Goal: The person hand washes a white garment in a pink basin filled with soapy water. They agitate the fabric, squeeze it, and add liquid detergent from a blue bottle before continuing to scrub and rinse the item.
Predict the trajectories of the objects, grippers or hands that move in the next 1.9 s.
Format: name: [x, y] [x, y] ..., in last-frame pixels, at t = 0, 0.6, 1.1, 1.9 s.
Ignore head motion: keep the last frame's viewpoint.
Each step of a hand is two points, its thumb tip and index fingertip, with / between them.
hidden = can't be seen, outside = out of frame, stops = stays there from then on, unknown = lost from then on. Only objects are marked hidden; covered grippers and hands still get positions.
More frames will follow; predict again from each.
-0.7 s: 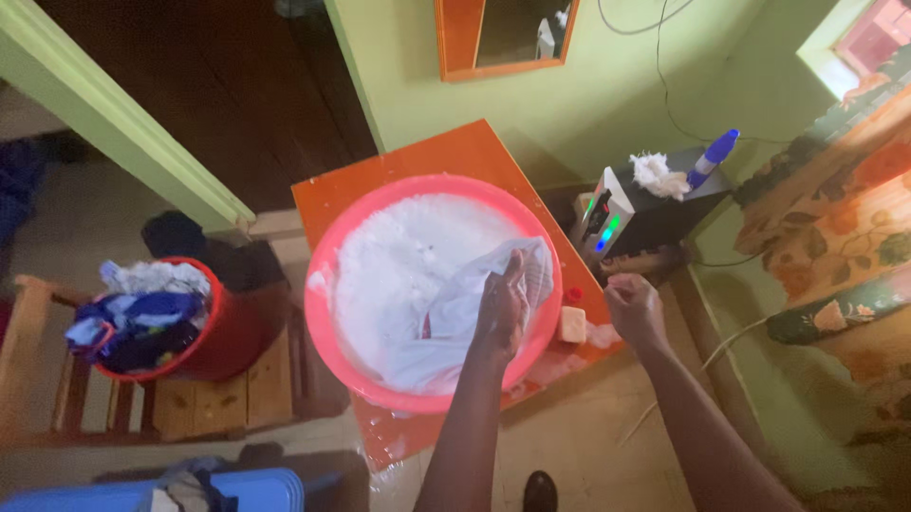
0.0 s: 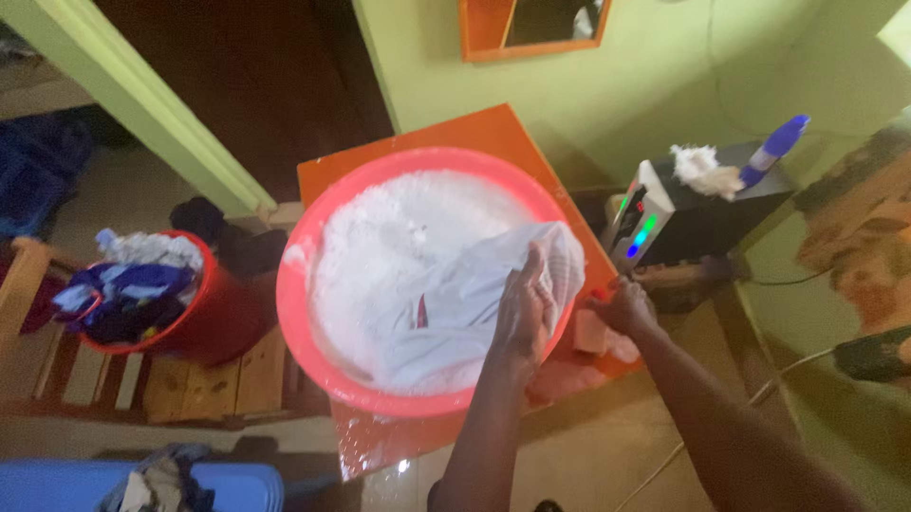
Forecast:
white garment: [474, 302] [462, 306] [444, 306] [483, 319]
small red cap: [602, 294] [627, 260] [564, 246] [519, 250]
left hand: [531, 244]/[547, 267] [506, 247]/[532, 259] [470, 238]/[509, 228] [486, 265]/[485, 255]
right hand: [586, 304]/[614, 286] [612, 267]/[626, 261] [550, 258]/[561, 238] [511, 269]/[522, 240]

